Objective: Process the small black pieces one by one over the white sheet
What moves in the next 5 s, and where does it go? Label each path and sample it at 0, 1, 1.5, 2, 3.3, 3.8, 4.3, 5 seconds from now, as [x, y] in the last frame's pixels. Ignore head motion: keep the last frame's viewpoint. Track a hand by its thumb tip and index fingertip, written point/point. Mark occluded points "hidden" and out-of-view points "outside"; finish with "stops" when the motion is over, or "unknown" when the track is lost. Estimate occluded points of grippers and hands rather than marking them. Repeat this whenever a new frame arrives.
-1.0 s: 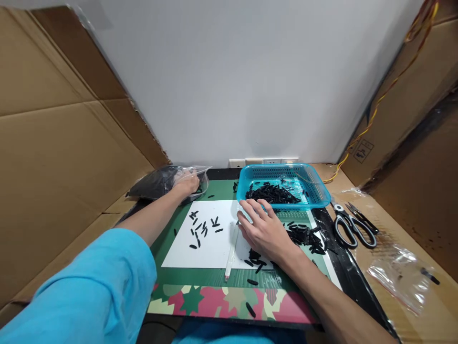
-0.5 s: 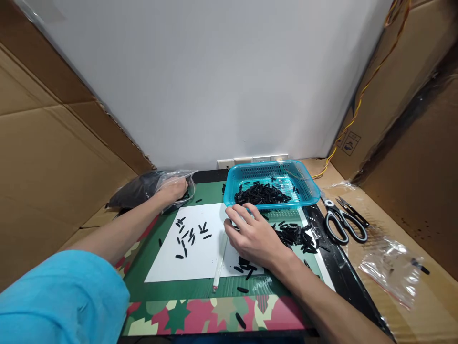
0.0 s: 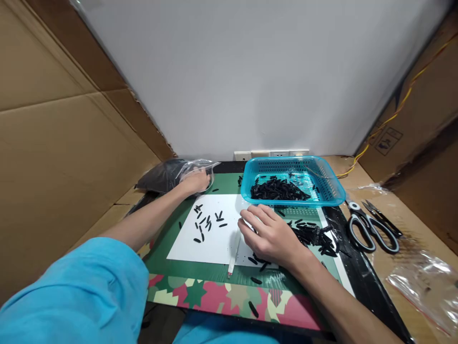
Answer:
right hand: [244, 227]/[240, 225] [241, 252]/[231, 249] [243, 253]/[233, 252] [244, 251]/[234, 249] [247, 235]/[242, 234] [245, 234]/[242, 234] [246, 235]/[241, 234] [229, 245]/[221, 241]

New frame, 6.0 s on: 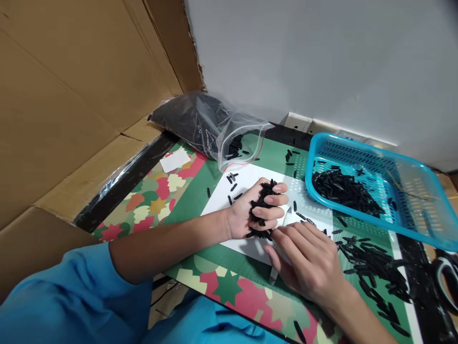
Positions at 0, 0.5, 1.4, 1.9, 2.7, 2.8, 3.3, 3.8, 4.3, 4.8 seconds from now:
handful of small black pieces: [262, 207] [263, 205] [271, 224] [272, 224] [274, 224] [274, 225] [276, 226] [277, 225] [279, 222] [278, 221]
small black piece: hidden [300, 227] [302, 213] [302, 213] [302, 215] [301, 215] hidden hidden hidden hidden
left hand: [280, 185]/[272, 191] [286, 183]/[277, 192] [302, 200]/[289, 223] [305, 203]/[289, 224] [308, 203]/[289, 223] [309, 205]/[289, 224] [308, 206]/[290, 223] [311, 207]/[289, 222] [314, 210]/[292, 227] [310, 218]/[290, 231]
right hand: [268, 244]/[268, 239] [305, 235]/[299, 234] [308, 220]/[302, 221] [306, 224]/[302, 229] [306, 224]/[304, 237] [306, 225]/[309, 241] [305, 221]/[308, 234] [303, 223]/[302, 232] [302, 219]/[301, 234] [299, 223]/[301, 241]

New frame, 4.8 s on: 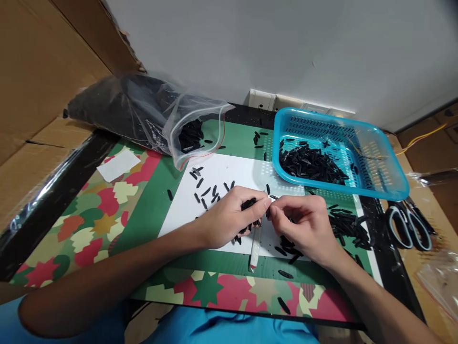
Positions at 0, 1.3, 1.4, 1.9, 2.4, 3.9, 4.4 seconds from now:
small black piece: hidden [265, 207] [265, 206] [269, 203] [270, 199] [267, 200] [268, 208]
left hand: [278, 206]/[261, 224] [276, 199]/[259, 220] [275, 198]/[259, 220] [280, 194]/[258, 213] [277, 198]/[256, 218] [274, 195]/[255, 215] [271, 204]/[258, 224]
right hand: [269, 213]/[273, 231] [268, 205]/[271, 223] [265, 208]/[268, 221] [272, 200]/[269, 211] [275, 198]/[271, 211] [275, 207]/[268, 207] [276, 214]/[270, 224]

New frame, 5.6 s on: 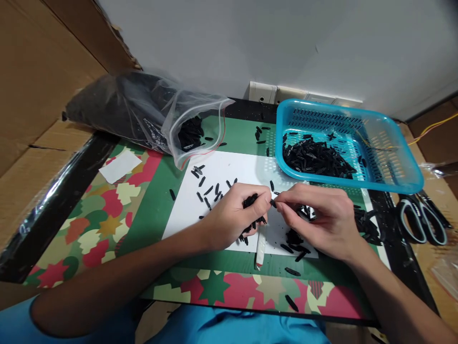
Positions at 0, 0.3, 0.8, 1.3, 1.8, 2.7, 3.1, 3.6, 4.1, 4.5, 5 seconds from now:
handful of small black pieces: [251, 211] [252, 211] [240, 199] [229, 193] [240, 210] [245, 209] [245, 211] [246, 211] [246, 211] [244, 215] [244, 215]
small black piece: hidden hidden [237, 237] [234, 239] [262, 200] [266, 201] [265, 199] hidden hidden hidden hidden
left hand: [281, 197]/[261, 219] [277, 196]/[262, 221] [267, 174]/[250, 195] [248, 160]/[240, 178] [266, 175]/[256, 198] [273, 189]/[260, 211] [272, 187]/[258, 213] [272, 185]/[255, 206] [270, 180]/[257, 204] [268, 179]/[257, 202] [267, 177]/[259, 203]
right hand: [281, 205]/[274, 210] [281, 207]/[269, 215] [282, 198]/[277, 207] [248, 234]/[241, 242] [278, 203]/[269, 206] [274, 202]/[272, 192] [274, 198]/[273, 203] [297, 187]/[297, 185] [276, 201]/[272, 199] [278, 199]/[272, 200] [299, 184]/[296, 178]

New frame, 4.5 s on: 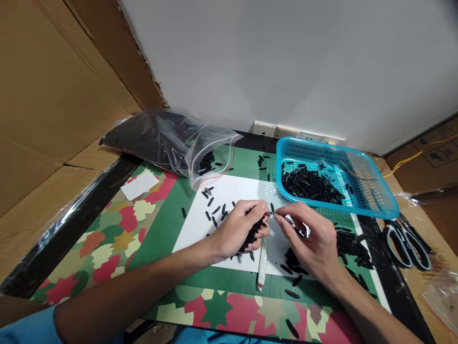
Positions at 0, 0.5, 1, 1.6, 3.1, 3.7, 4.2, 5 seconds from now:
left hand: [273, 201]/[263, 221] [272, 199]/[265, 222] [274, 202]/[266, 222] [275, 205]/[266, 226] [280, 214]/[264, 232] [276, 205]/[261, 225] [280, 214]/[263, 229] [281, 214]/[266, 231]
right hand: [281, 218]/[276, 219] [298, 205]/[295, 201] [275, 229]/[266, 226] [284, 220]/[277, 219] [277, 228]/[277, 229] [286, 221]/[287, 224] [281, 227]/[282, 224] [282, 225]/[280, 225]

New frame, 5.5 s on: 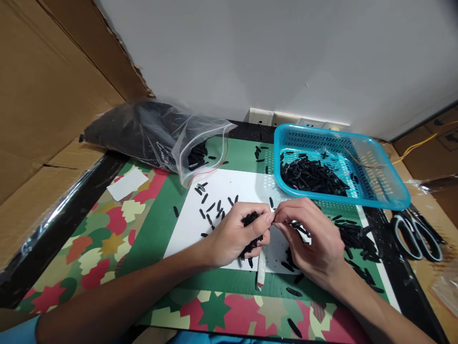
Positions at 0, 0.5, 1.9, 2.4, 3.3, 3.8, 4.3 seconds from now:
left hand: [281, 215]/[264, 232] [273, 208]/[259, 226] [273, 203]/[267, 222] [272, 204]/[260, 226] [282, 217]/[268, 231] [274, 208]/[261, 227] [271, 206]/[259, 226]
right hand: [279, 221]/[276, 226] [277, 217]/[273, 216] [278, 222]/[273, 223] [286, 217]/[282, 218] [281, 212]/[281, 217] [278, 219]/[273, 223] [275, 220]/[272, 216]

